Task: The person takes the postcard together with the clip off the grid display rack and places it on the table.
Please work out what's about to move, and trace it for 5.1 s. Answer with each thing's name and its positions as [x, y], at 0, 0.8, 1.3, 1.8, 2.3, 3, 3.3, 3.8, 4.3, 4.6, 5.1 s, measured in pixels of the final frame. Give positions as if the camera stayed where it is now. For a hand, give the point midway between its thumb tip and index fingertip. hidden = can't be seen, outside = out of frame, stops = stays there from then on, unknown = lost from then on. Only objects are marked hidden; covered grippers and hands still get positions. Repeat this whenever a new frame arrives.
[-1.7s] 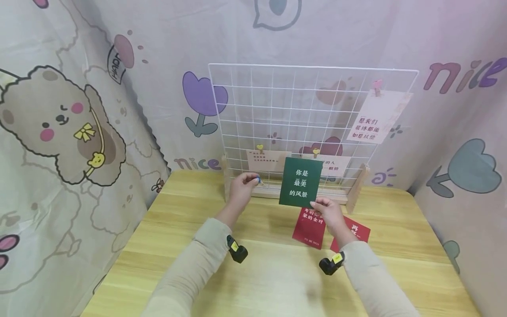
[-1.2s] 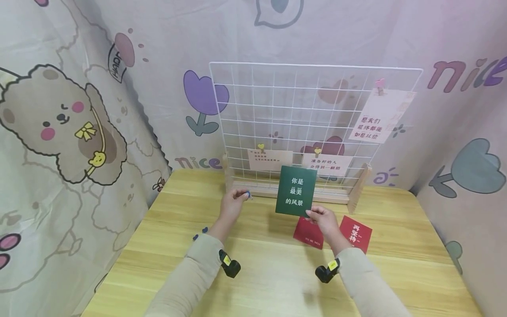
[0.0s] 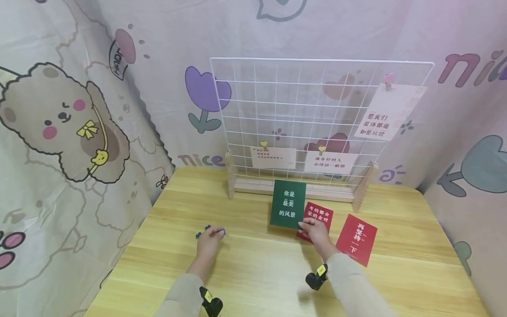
green postcard: [288, 204] [284, 211] [285, 215] [283, 219] stops
light blue heart clip: [222, 232] [201, 247] [193, 247] stops
left hand: [217, 233] [194, 247] [185, 247] [184, 247] [186, 248] [183, 248] [182, 249] [180, 246] [193, 226] [206, 211] [222, 193]
right hand: [296, 225] [292, 230] [292, 233] [292, 236] [293, 236] [290, 237] [289, 237] [291, 235] [303, 220] [316, 208] [329, 199]

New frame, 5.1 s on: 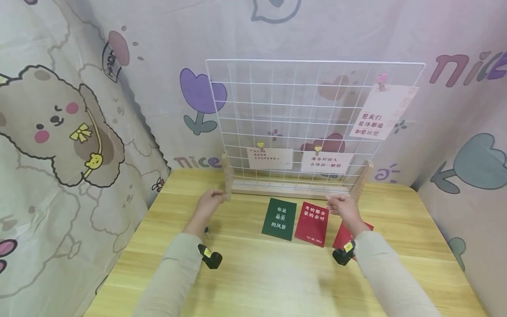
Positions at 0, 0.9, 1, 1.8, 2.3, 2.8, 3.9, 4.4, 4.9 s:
left hand: [219, 195] [257, 168] [262, 164] [296, 140] [318, 130] [340, 105] [381, 80] [383, 78] [383, 77]
right hand: [326, 199] [357, 181] [360, 179] [375, 160] [384, 150] [383, 140] [380, 135] [383, 139] [385, 139]

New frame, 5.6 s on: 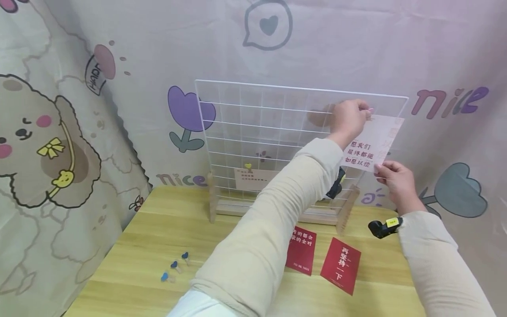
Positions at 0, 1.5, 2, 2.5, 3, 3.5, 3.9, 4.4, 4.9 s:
white portrait postcard with large red text: [371, 144] [368, 149] [356, 155] [344, 161] [333, 166] [322, 174] [310, 184] [297, 193] [278, 202]
pink heart clip: [370, 112] [358, 115] [342, 129] [325, 137] [310, 147] [294, 161] [282, 172] [261, 188] [236, 204]
left hand: [371, 108] [355, 109] [338, 124] [322, 134] [305, 143] [288, 157] [275, 170] [254, 187] [227, 203]
right hand: [375, 164] [372, 170] [362, 176] [351, 183] [340, 188] [328, 196] [317, 205] [304, 214] [285, 223]

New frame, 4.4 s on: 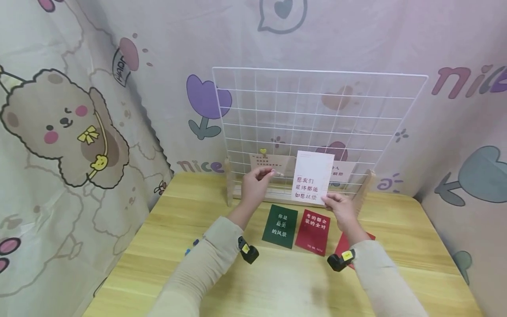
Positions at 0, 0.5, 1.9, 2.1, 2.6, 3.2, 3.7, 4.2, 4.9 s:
white portrait postcard with large red text: [312, 178] [294, 186] [263, 215] [257, 217] [249, 224] [246, 228] stops
pink heart clip: [276, 173] [252, 188] [219, 242] [216, 249] [212, 259] stops
left hand: [270, 171] [244, 186] [211, 244] [208, 249] [204, 260] [201, 264] stops
right hand: [319, 198] [300, 207] [270, 234] [264, 236] [256, 242] [252, 243] stops

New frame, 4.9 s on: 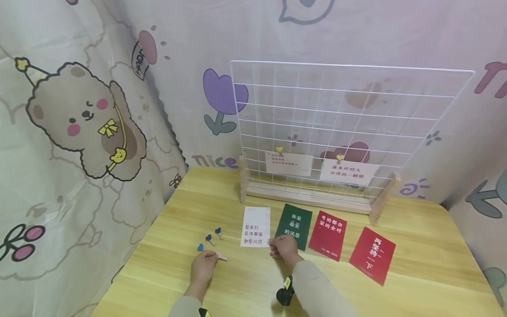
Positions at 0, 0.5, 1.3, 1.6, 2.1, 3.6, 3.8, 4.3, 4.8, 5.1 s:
left hand: [211, 258] [207, 255] [212, 235] [218, 227] [229, 211] [260, 164] [263, 159] [271, 149] [276, 146] [276, 147]
right hand: [265, 245] [269, 244] [280, 228] [286, 221] [296, 209] [314, 175] [313, 172] [312, 168] stops

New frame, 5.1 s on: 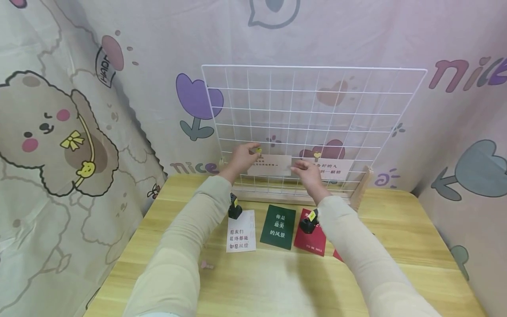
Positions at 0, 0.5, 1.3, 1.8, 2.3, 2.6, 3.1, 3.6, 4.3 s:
white landscape postcard with small red text: [269, 166] [269, 165] [269, 166] [269, 168] [267, 169] [267, 171] [268, 176] [272, 182] [277, 197]
yellow heart clip: [258, 152] [258, 152] [257, 152] [256, 153] [252, 151] [250, 153] [247, 160] [243, 173] [237, 194]
left hand: [256, 149] [256, 149] [256, 150] [255, 152] [248, 148] [245, 150] [241, 158] [238, 170] [230, 193]
right hand: [289, 165] [286, 164] [285, 164] [285, 165] [284, 165] [285, 168] [285, 174] [290, 180] [297, 196]

